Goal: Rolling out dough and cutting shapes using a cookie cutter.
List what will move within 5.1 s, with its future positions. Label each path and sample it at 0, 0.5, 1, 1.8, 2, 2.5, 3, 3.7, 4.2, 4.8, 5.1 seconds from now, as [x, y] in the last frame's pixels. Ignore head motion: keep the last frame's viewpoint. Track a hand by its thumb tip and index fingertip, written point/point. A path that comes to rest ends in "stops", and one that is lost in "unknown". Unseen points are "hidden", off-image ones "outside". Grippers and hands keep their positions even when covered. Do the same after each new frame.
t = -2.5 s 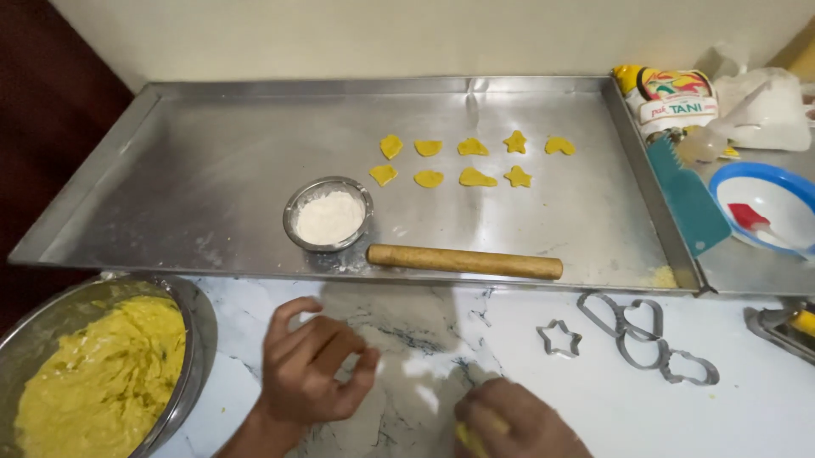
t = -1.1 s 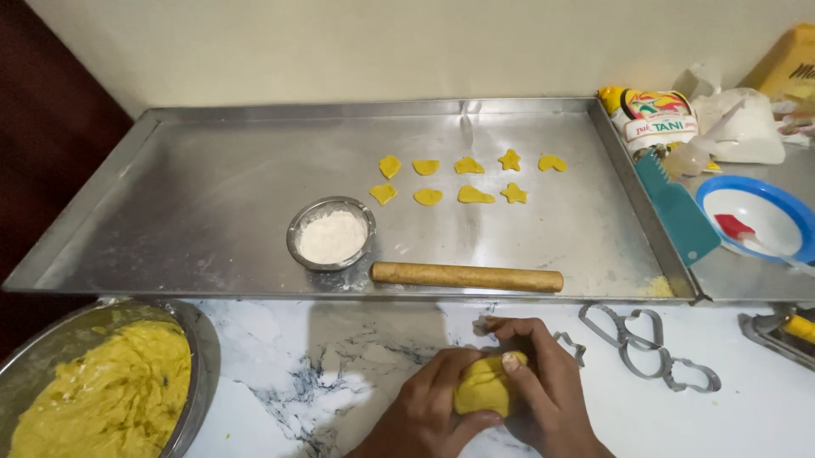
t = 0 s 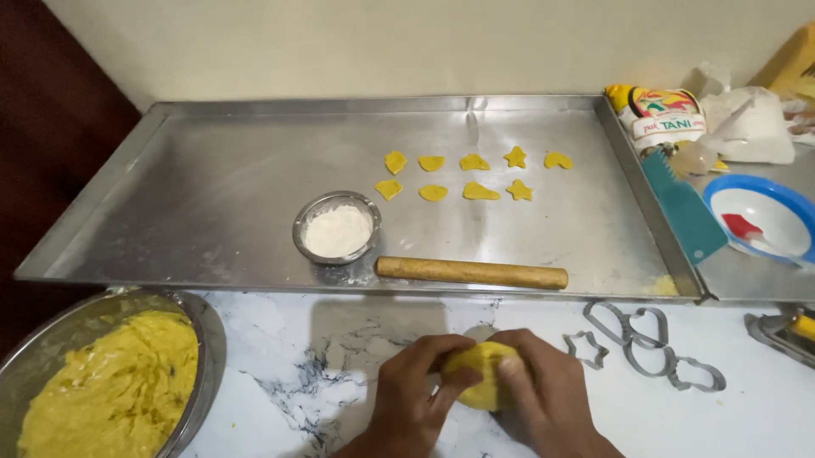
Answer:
yellow dough piece: [483, 375] [478, 396] [485, 409] [498, 394] [488, 398] [478, 381] [491, 381] [500, 383] [498, 384] [507, 376] [514, 374]
left hand: [478, 375]/[466, 346] [504, 427]/[481, 363] [500, 422]/[484, 370] [506, 422]/[485, 386] [503, 421]/[483, 390] [477, 399]/[461, 368] [484, 400]/[467, 340] [494, 412]/[471, 350] [496, 407]/[464, 349] [490, 392]/[467, 349] [489, 391]/[474, 360]
right hand: [507, 353]/[495, 341] [511, 365]/[509, 370] [505, 372]/[507, 372] [548, 356]/[518, 353] [505, 411]/[493, 359] [483, 406]/[486, 332] [498, 386]/[496, 326] [520, 370]/[514, 357] [504, 392]/[503, 360] [507, 379]/[505, 348] [541, 359]/[528, 335]

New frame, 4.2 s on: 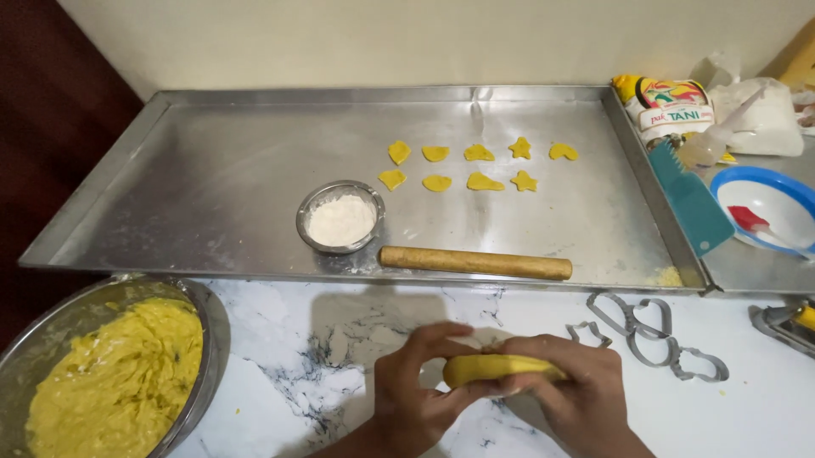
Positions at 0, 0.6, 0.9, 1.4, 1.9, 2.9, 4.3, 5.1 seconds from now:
yellow dough piece: [502, 370] [510, 363] [518, 360] [510, 352] [521, 363] [490, 398] [471, 378] [481, 369]
left hand: [500, 392]/[469, 335] [493, 377]/[471, 335] [492, 377]/[478, 346] [494, 377]/[474, 352] [493, 392]/[479, 360] [478, 376]/[466, 361] [406, 358]/[402, 282] [356, 325]/[357, 282]
right hand: [507, 378]/[506, 347] [510, 365]/[509, 335] [545, 345]/[533, 322] [536, 345]/[525, 310] [524, 373]/[531, 314] [506, 353]/[495, 338] [469, 443]/[450, 365] [405, 441]/[365, 358]

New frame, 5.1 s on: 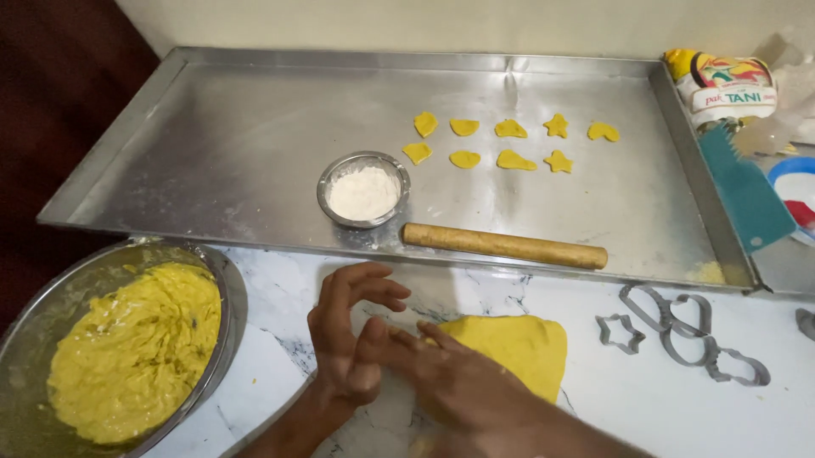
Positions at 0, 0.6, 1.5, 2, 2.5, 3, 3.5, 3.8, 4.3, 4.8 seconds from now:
yellow dough piece: [507, 364] [486, 373] [491, 372] [486, 366] [491, 374] stops
left hand: [381, 314]/[381, 268] [401, 310]/[392, 271] [517, 389]/[533, 338] [547, 413]/[559, 378] [536, 393]/[550, 349] [412, 258]/[403, 224] [457, 315]/[451, 248] [460, 314]/[449, 244] [461, 314]/[449, 247] [457, 305]/[448, 245]
right hand: [425, 433]/[385, 346] [459, 381]/[449, 298] [577, 349]/[545, 313] [571, 335]/[554, 299] [563, 345]/[554, 308] [553, 352]/[549, 328] [551, 355]/[546, 333] [550, 354]/[545, 336] [548, 354]/[544, 334] [468, 408]/[463, 329]

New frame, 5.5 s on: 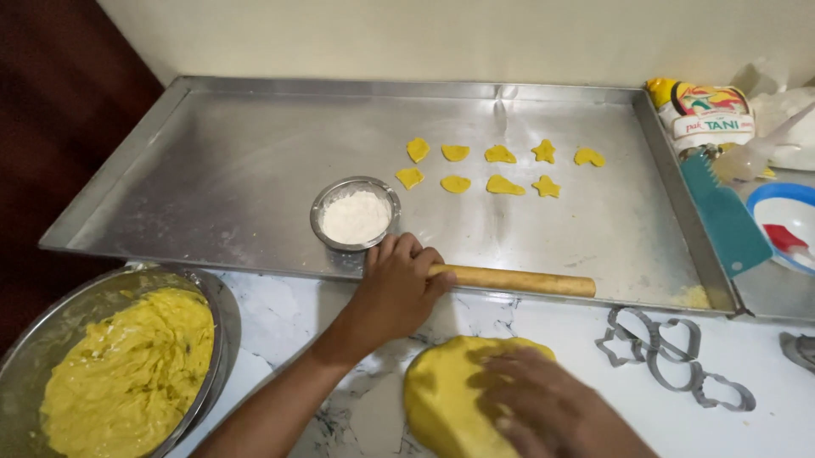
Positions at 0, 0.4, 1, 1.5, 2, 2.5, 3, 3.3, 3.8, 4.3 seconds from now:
wooden rolling pin: [495, 279] [510, 284] [475, 357] [475, 402] [485, 419] [490, 341] [486, 447] outside [484, 335] [482, 386]
left hand: [449, 277]/[438, 261] [441, 288]/[432, 276] [442, 321]/[428, 282] [458, 436]/[435, 331] [450, 423]/[434, 339] [477, 291]/[425, 212] [439, 452]/[424, 391] [425, 448]/[422, 412] [481, 295]/[420, 204] [479, 408]/[425, 294]
right hand: [500, 418]/[489, 394] [645, 348]/[644, 316] [523, 309]/[529, 249] [528, 414]/[529, 340] [537, 439]/[544, 361] [537, 296]/[556, 232] outside/[552, 419] outside/[551, 425] [532, 281]/[543, 226] [536, 393]/[547, 318]

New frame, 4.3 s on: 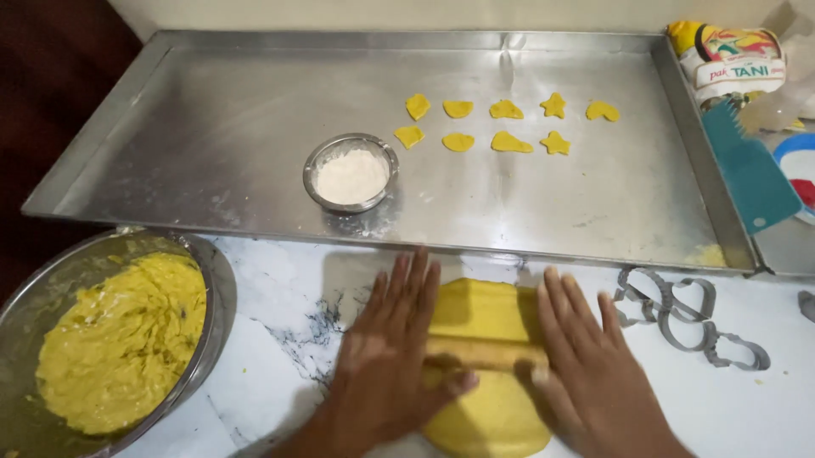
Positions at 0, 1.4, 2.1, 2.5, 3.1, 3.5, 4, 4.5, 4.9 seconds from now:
wooden rolling pin: [480, 352] [486, 419] [487, 368] [485, 303] [489, 404] outside [481, 335] [481, 281] [484, 339]
left hand: [478, 374]/[422, 260] [467, 435]/[426, 344] [498, 358]/[430, 238] [477, 205]/[412, 125] [473, 420]/[425, 323] [447, 433]/[434, 371] [493, 327]/[428, 206] [472, 187]/[409, 109] [484, 324]/[428, 219]
right hand: [537, 359]/[550, 284] [546, 440]/[547, 372] [536, 346]/[550, 274] [552, 217]/[575, 159] [542, 431]/[551, 357] [555, 447]/[563, 435] [521, 300]/[541, 229] [538, 193]/[565, 136] [531, 307]/[554, 238]

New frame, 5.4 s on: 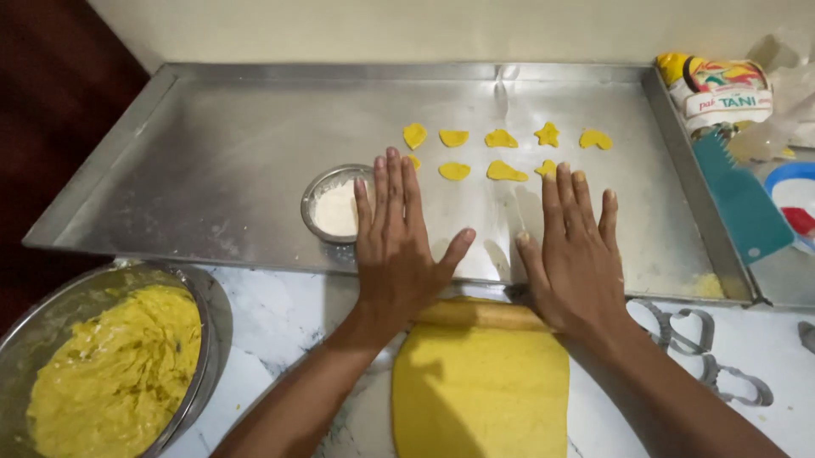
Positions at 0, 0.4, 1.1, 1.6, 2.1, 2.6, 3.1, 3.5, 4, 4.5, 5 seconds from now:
wooden rolling pin: [481, 314] [482, 325] outside [482, 372] [479, 311] [482, 330] [485, 402] outside outside outside [496, 419]
left hand: [481, 242]/[412, 164] [473, 250]/[408, 172] outside [488, 375]/[421, 270] [483, 233]/[418, 147] [483, 258]/[409, 177] [474, 414]/[419, 310] outside/[426, 445] [477, 429]/[414, 320] outside/[426, 444] [489, 347]/[418, 243]
right hand: [523, 241]/[551, 180] [530, 250]/[559, 192] outside [522, 351]/[547, 279] [523, 227]/[545, 176] [523, 264]/[545, 201] [536, 419]/[543, 344] outside/[542, 421] [542, 428]/[557, 345] outside [562, 346]/[581, 271]

